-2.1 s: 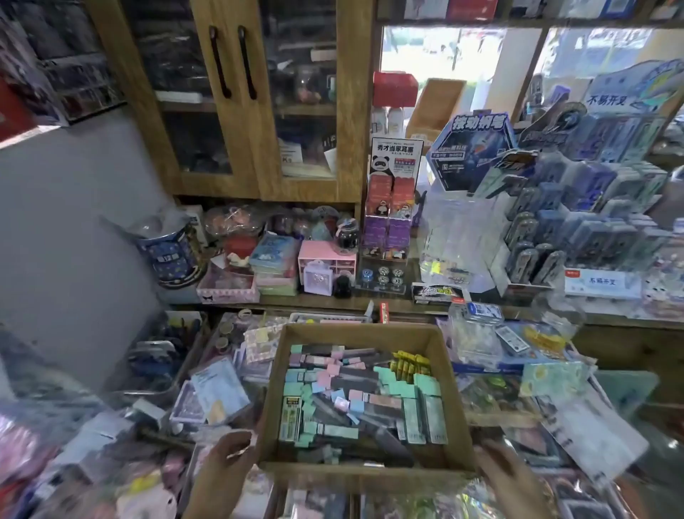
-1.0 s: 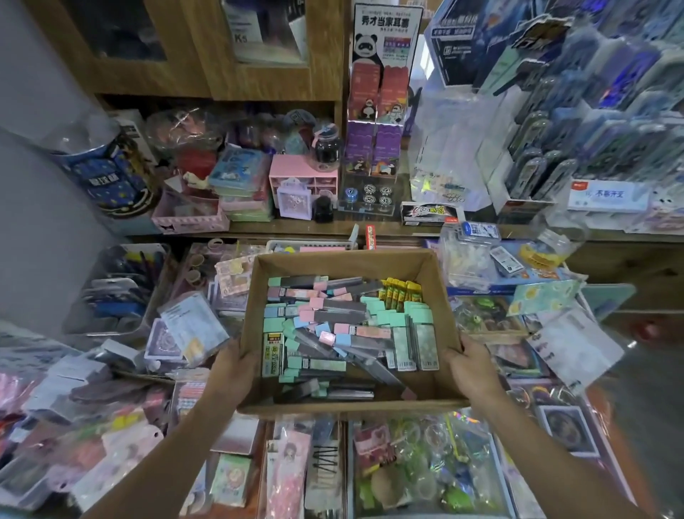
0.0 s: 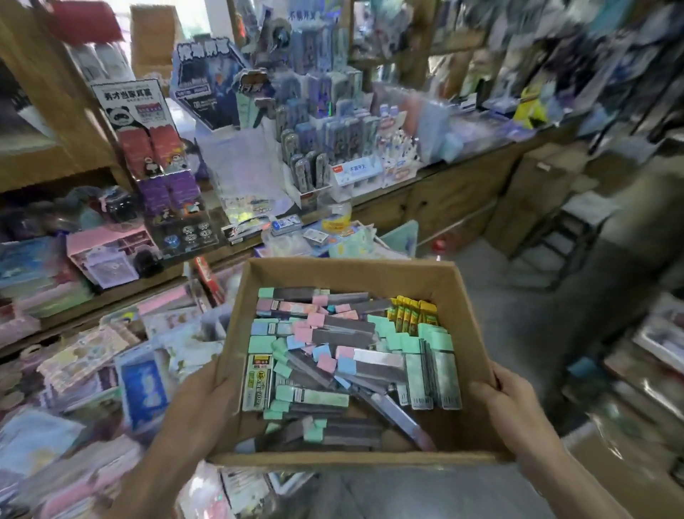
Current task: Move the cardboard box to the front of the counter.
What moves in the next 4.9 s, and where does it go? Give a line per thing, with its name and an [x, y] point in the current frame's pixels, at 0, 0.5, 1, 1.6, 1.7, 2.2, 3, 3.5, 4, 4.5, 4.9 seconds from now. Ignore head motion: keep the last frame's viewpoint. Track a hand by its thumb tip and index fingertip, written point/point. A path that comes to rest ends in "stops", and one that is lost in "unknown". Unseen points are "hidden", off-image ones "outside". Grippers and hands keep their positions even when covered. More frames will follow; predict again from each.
open cardboard box: [355, 364] [638, 377] [655, 273] [639, 174] [643, 165] [644, 125] [655, 98] [630, 92] [615, 102] [596, 114] [582, 120]
left hand: [242, 361]/[256, 363] [484, 360]/[514, 363] [546, 253]/[562, 262] [569, 172]/[583, 166] [576, 162]/[583, 164] [580, 133]/[590, 129] [598, 117]/[606, 116] [586, 122]/[588, 121] [590, 130]/[592, 126] [571, 142]/[570, 140] [561, 146]/[557, 140]
right hand: [471, 387]/[457, 385] outside outside outside outside/[681, 213] [683, 165]/[677, 163] [679, 123]/[673, 124] [645, 109]/[640, 109] [611, 124]/[608, 124] [596, 133]/[594, 134] [591, 135]/[585, 136]

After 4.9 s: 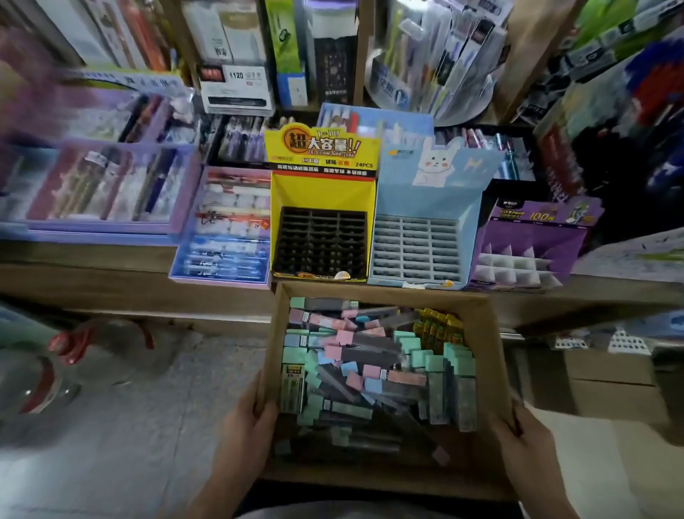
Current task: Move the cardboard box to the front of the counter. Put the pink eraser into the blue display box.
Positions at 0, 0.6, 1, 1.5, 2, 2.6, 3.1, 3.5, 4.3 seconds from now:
open cardboard box: [383, 387] [384, 370] [380, 392] [383, 398] [380, 334] stops
pink-capped slim case: hidden hidden hidden hidden [362, 344] [368, 339] [376, 333] [391, 319] [425, 282]
pink-capped slim case: hidden hidden hidden hidden [352, 357] [356, 347] [361, 335] [375, 326] [341, 295]
blue-capped slim case: hidden hidden hidden hidden hidden [360, 362] [357, 353] [361, 331] [327, 294]
left hand: [277, 394]/[284, 369] [284, 331]/[294, 314] [286, 329]/[298, 322] [285, 334]/[288, 318] [342, 362]/[355, 334] [344, 365]/[342, 345] [349, 321]/[339, 302] [368, 301]/[341, 287] [342, 289]/[348, 281]
right hand: [494, 419]/[494, 396] [482, 340]/[472, 349] [479, 332]/[468, 344] [474, 335]/[478, 311] [362, 361]/[364, 341] [363, 356]/[369, 342] [360, 353]/[358, 331] [365, 340]/[366, 314] [420, 262]/[397, 280]

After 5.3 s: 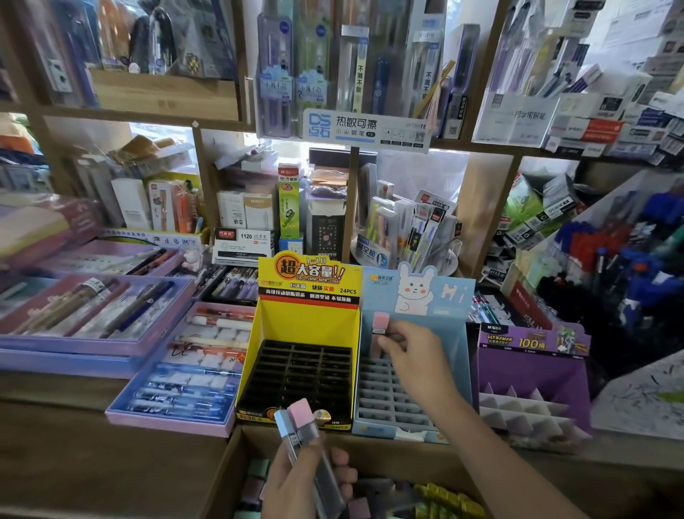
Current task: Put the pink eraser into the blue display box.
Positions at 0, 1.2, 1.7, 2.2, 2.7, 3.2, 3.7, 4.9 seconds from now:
pink-capped slim case: hidden [345, 425] [363, 418] [397, 331] [391, 333] [386, 335] [386, 327] [386, 327]
pink-capped slim case: [314, 449] [324, 443] [319, 450] [316, 454] [319, 457] [320, 457] [322, 455] [394, 342]
left hand: [317, 437]/[323, 429] [357, 456]/[332, 413] [330, 436]/[336, 422] [322, 437]/[336, 443] [326, 441]/[339, 450] [327, 442]/[340, 446] [330, 441]/[341, 442] [328, 442]/[339, 447]
right hand: [383, 338]/[376, 334] [330, 417]/[355, 429] [372, 394]/[365, 393] [406, 325]/[405, 315] [398, 325]/[392, 322] [393, 331]/[394, 326] [395, 349]/[393, 348] [403, 333]/[405, 325]

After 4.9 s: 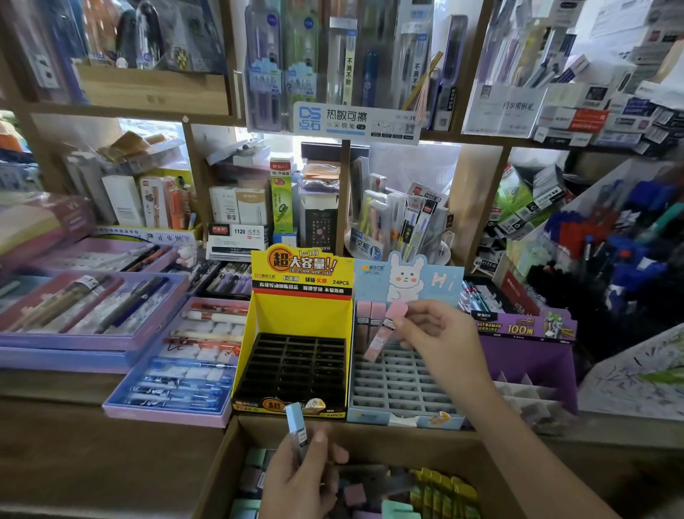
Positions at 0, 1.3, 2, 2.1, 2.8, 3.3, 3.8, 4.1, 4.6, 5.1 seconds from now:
pink-capped slim case: [386, 331] [363, 329] stops
blue-capped slim case: [298, 433] [306, 432] [391, 358] [398, 349] [437, 328] [446, 328] [442, 330] stops
left hand: [323, 429]/[334, 434] [308, 407]/[323, 419] [399, 345]/[410, 337] [405, 338]/[416, 330] [437, 326]/[441, 320] [443, 320]/[444, 316] [435, 327]/[436, 325] [430, 333]/[432, 330] [334, 432]/[336, 423] [300, 502]/[301, 455]
right hand: [394, 321]/[397, 314] [390, 343]/[386, 336] [418, 481]/[422, 477] [418, 478]/[424, 473] [419, 469]/[424, 472] [419, 469]/[425, 472] [419, 472]/[423, 468] [419, 474]/[426, 473] [394, 492]/[390, 476] outside/[337, 449]

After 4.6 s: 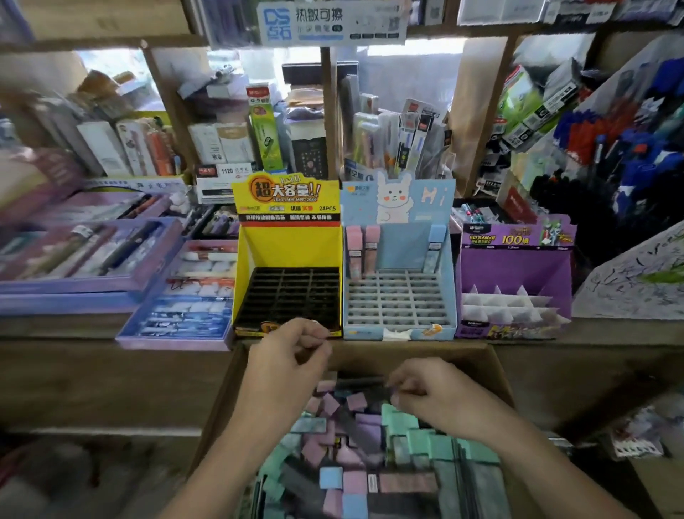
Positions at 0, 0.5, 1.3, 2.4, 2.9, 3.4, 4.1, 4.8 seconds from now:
pink-capped slim case: hidden hidden hidden [351, 407] [349, 392] [341, 371] [378, 303] [386, 245]
pink-capped slim case: hidden hidden hidden [336, 384] [332, 392] [326, 360] [333, 327] [311, 305]
pink-capped slim case: hidden hidden hidden hidden [319, 368] [317, 336] [315, 324] [300, 314]
pink-capped slim case: hidden hidden hidden hidden hidden [342, 397] [319, 365] [295, 331]
left hand: [327, 345]/[328, 337] [304, 406]/[304, 370] [322, 423]/[324, 392] [340, 414]/[331, 407] [339, 406]/[329, 395] [342, 357]/[358, 369] [338, 324]/[351, 321] [313, 318]/[329, 307]
right hand: [389, 394]/[386, 382] [334, 422]/[338, 364] [347, 416]/[352, 391] [348, 417]/[353, 388] [348, 403]/[346, 380] [341, 378]/[335, 355] [373, 315]/[374, 309] [389, 250]/[384, 253]

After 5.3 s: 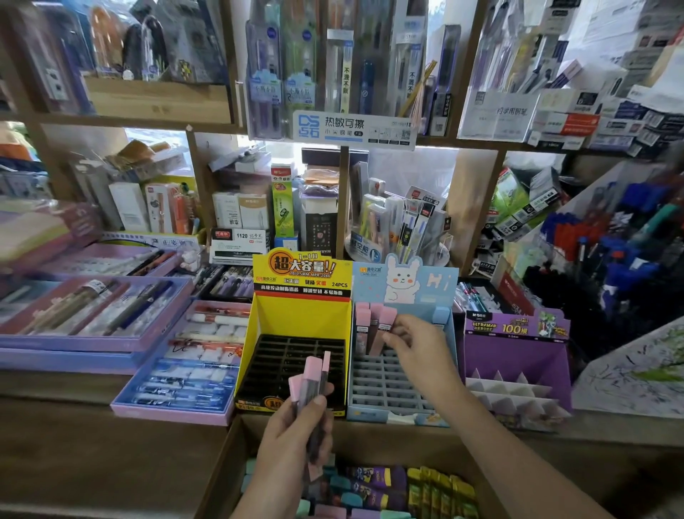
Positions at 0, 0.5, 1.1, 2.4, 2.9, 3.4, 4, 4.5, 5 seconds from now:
pink-capped slim case: [324, 385] [327, 385] [344, 386] [371, 336] stops
pink-capped slim case: [310, 396] [313, 395] [323, 398] [311, 402] [318, 402] [330, 400] [377, 356] [385, 335] [380, 335]
left hand: [323, 399]/[336, 388] [320, 395]/[337, 387] [344, 399]/[346, 393] [309, 395]/[317, 395] [316, 397]/[319, 394] [327, 394]/[336, 392] [315, 398]/[333, 395] stops
right hand: [385, 334]/[383, 333] [381, 338]/[383, 337] [359, 371]/[353, 375] [375, 333]/[370, 335] [369, 340]/[367, 338] [344, 362]/[345, 378] [392, 329]/[384, 316] [391, 318]/[394, 310] [387, 320]/[381, 312]

